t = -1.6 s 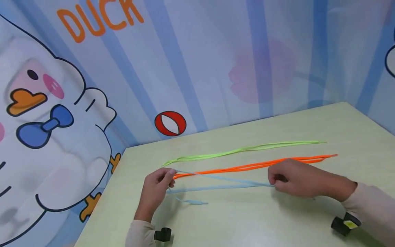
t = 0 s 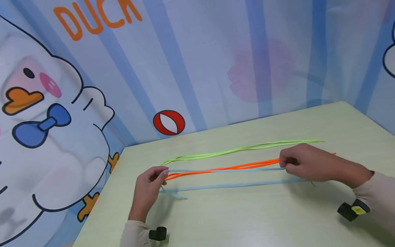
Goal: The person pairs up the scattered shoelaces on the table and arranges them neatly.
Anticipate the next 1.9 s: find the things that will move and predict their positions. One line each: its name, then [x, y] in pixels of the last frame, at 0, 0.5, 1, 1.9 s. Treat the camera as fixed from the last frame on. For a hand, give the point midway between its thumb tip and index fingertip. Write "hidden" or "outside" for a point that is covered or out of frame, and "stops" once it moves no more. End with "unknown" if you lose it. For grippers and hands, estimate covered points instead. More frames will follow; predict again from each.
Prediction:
light blue shoelace: [223, 171] [227, 170] [232, 171] [236, 181]
left hand: [171, 166] [170, 168] [169, 169] [165, 174]
right hand: [279, 164] [283, 162] [288, 161] [299, 167]

